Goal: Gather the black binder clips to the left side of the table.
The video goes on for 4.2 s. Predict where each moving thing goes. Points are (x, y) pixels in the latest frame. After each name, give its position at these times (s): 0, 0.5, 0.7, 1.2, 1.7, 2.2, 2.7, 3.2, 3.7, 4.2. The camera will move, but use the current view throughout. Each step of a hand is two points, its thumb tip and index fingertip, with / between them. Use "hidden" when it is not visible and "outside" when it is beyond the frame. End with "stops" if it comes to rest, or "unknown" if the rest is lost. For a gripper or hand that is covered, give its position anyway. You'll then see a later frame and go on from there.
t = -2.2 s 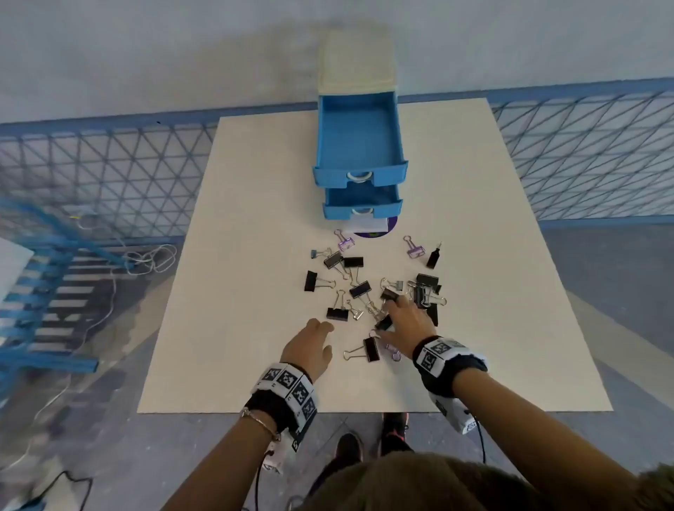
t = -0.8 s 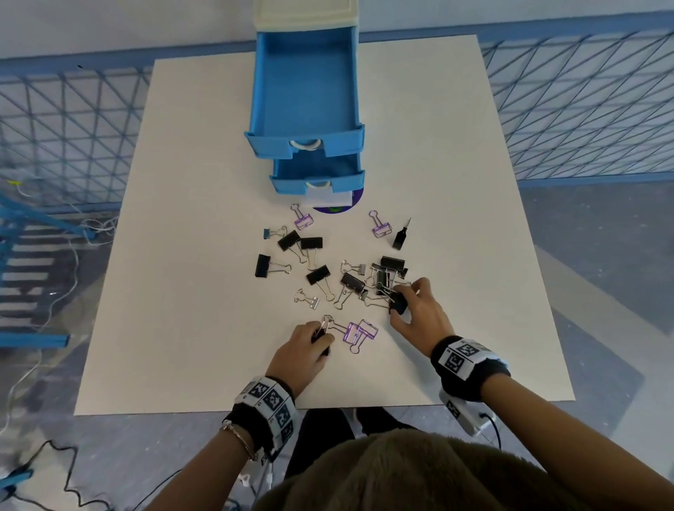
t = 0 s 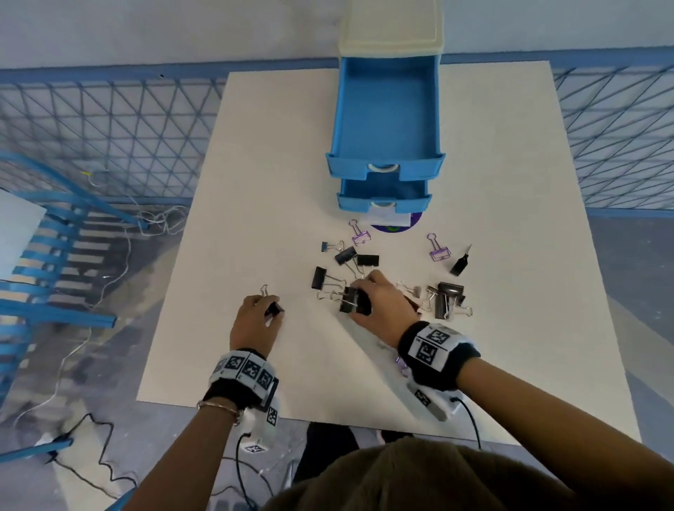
black binder clip: (271, 306) (227, 279) (223, 280) (213, 284) stops
black binder clip: (275, 310) (237, 286) (239, 285) stops
pair of black binder clips: (355, 301) (270, 264) (279, 262) stops
black binder clip: (320, 278) (320, 278) (321, 278) (324, 277) (326, 284) hidden hidden hidden (228, 306) (228, 306)
black binder clip: (345, 256) (345, 256) (345, 256) (345, 256) (345, 256) (346, 264) (338, 285) (252, 303) (262, 284) (259, 284)
black binder clip: (368, 261) (368, 261) (368, 261) (368, 261) (368, 261) (366, 266) (368, 261) (268, 287) (261, 295) (254, 303)
black binder clip: (372, 293) (372, 293) (372, 293) (371, 292) (375, 259) hidden hidden hidden hidden hidden
left hand: (281, 314)/(278, 301) (235, 282)/(228, 265) (248, 277)/(237, 260) (327, 294)/(333, 264) (330, 289)/(328, 271) (340, 271)/(345, 247) (329, 317)/(338, 283) (250, 304)/(240, 286) (276, 308)/(273, 285) (411, 316)/(413, 289)
right hand: (352, 312)/(350, 288) (268, 277)/(273, 254) (279, 270)/(290, 245) (360, 298)/(374, 280) (369, 264)/(369, 242) (366, 268)/(369, 261) (366, 266)/(365, 258) (274, 292)/(276, 283) (336, 279)/(336, 266) (450, 271)/(455, 255)

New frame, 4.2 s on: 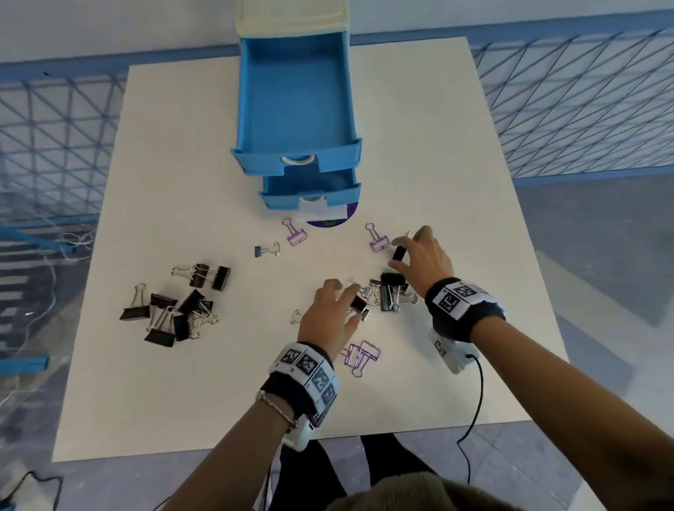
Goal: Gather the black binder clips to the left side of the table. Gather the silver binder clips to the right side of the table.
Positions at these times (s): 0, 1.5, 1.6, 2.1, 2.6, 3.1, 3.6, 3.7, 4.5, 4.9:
black binder clip: (358, 305) (265, 311) (238, 321) (169, 333) (168, 326) stops
black binder clip: (400, 252) (370, 258) (323, 274) (226, 301) (226, 293) stops
black binder clip: (393, 279) (355, 260) (307, 277) (213, 314) (218, 315) stops
black binder clip: (388, 298) (388, 298) (388, 298) (388, 298) (388, 298) (388, 302) (300, 299) (262, 303) (196, 327) (196, 327)
small silver binder clip: (297, 317) (297, 317) (297, 317) (297, 317) (297, 317) (297, 317) (297, 317) (297, 317) (297, 317) (327, 306)
small silver binder clip: hidden hidden hidden (359, 287) (359, 287) (359, 287) (359, 287) (359, 287) (387, 284) (401, 285)
left hand: (356, 314)/(357, 285) (270, 319)/(265, 301) (244, 327)/(235, 309) (179, 341)/(168, 330) (223, 323)/(217, 298) (381, 311)/(386, 286) (306, 308)/(298, 295) (268, 312)/(259, 301) (289, 333)/(290, 312) (346, 347)/(347, 320)
right hand: (391, 261)/(395, 243) (354, 270)/(353, 258) (308, 286)/(306, 275) (217, 305)/(213, 295) (271, 291)/(259, 272) (420, 292)/(411, 277) (390, 323)/(379, 302) (381, 327)/(375, 303) (410, 335)/(404, 297) (419, 330)/(414, 292)

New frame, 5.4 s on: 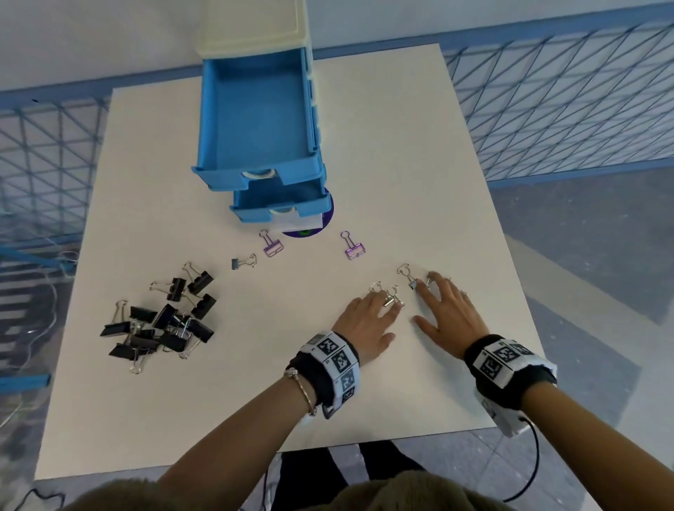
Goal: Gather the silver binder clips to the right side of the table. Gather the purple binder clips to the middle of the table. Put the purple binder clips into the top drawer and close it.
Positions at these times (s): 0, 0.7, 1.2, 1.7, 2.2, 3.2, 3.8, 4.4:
purple binder clip: (272, 245) (272, 245) (272, 245) (272, 245) (272, 245) (278, 333) (287, 336) (287, 336)
purple binder clip: (353, 248) (353, 248) (353, 248) (350, 245) (312, 328) (299, 326) (298, 327) hidden
purple binder clip: (343, 363) (343, 363) (343, 363) (343, 363) (334, 364) (317, 340) (316, 338) hidden
small silver binder clip: (241, 262) (248, 259) (377, 309) (381, 294) stops
left hand: (392, 330)/(396, 298) (257, 280)/(245, 255) (353, 330)/(368, 299) (331, 271)/(349, 244) (290, 359)/(311, 332) (270, 367)/(284, 334) (224, 486)/(240, 466) unknown
right hand: (413, 317)/(419, 282) (307, 287)/(297, 258) (397, 277)/(385, 257) (354, 377)/(345, 350) (353, 383)/(342, 372) (320, 329)/(306, 319) (306, 342)/(299, 318) unknown

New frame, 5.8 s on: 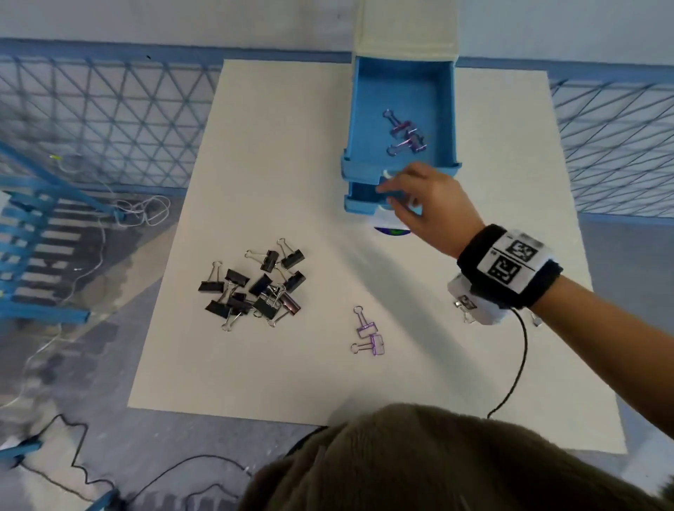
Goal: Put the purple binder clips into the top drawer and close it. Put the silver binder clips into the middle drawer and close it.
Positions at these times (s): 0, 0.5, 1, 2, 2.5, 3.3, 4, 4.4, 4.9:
blue top drawer: (402, 119) (402, 119) (402, 119) (402, 119) hidden hidden hidden (400, 73) (400, 73)
purple binder clip: (365, 326) hidden hidden (381, 101) (381, 101) hidden hidden hidden hidden
purple binder clip: (373, 345) hidden hidden (377, 143) (377, 143) (377, 143) hidden hidden hidden

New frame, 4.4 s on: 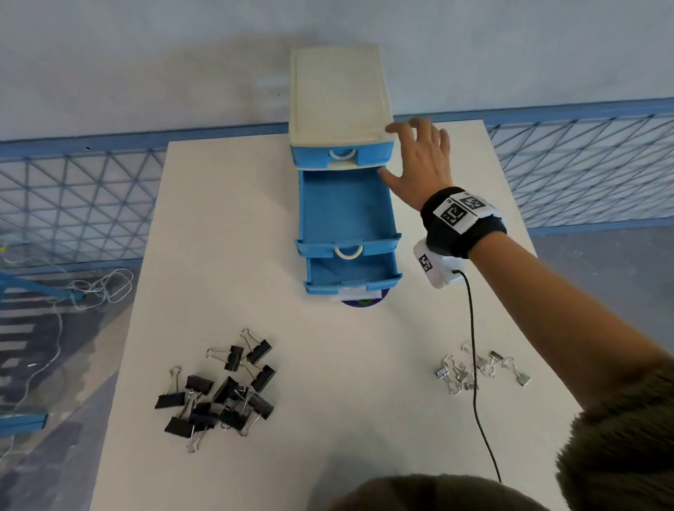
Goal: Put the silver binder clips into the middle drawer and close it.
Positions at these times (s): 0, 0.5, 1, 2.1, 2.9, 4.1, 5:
small silver binder clip: (443, 374) (443, 374) (443, 374) (456, 380) (440, 368) (472, 353) (416, 368)
small silver binder clip: (495, 358) (495, 358) (495, 358) (493, 359) (505, 364) (513, 382) (470, 387)

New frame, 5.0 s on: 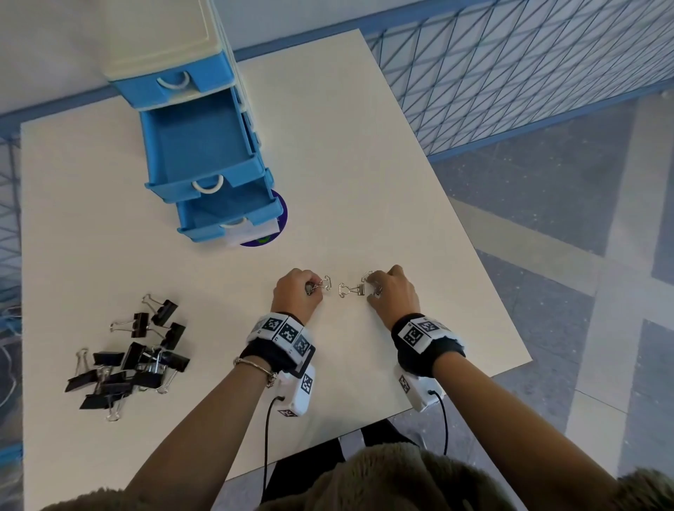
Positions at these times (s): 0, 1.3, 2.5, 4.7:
small silver binder clip: (318, 286) (326, 284) (169, 132) (169, 132)
small silver binder clip: (373, 290) (373, 273) (227, 111) (227, 111)
left hand: (319, 289)/(319, 285) (323, 283)/(323, 280) (278, 251)/(288, 234) unknown
right hand: (377, 294)/(369, 279) (366, 288)/(369, 287) (337, 252)/(336, 238) unknown

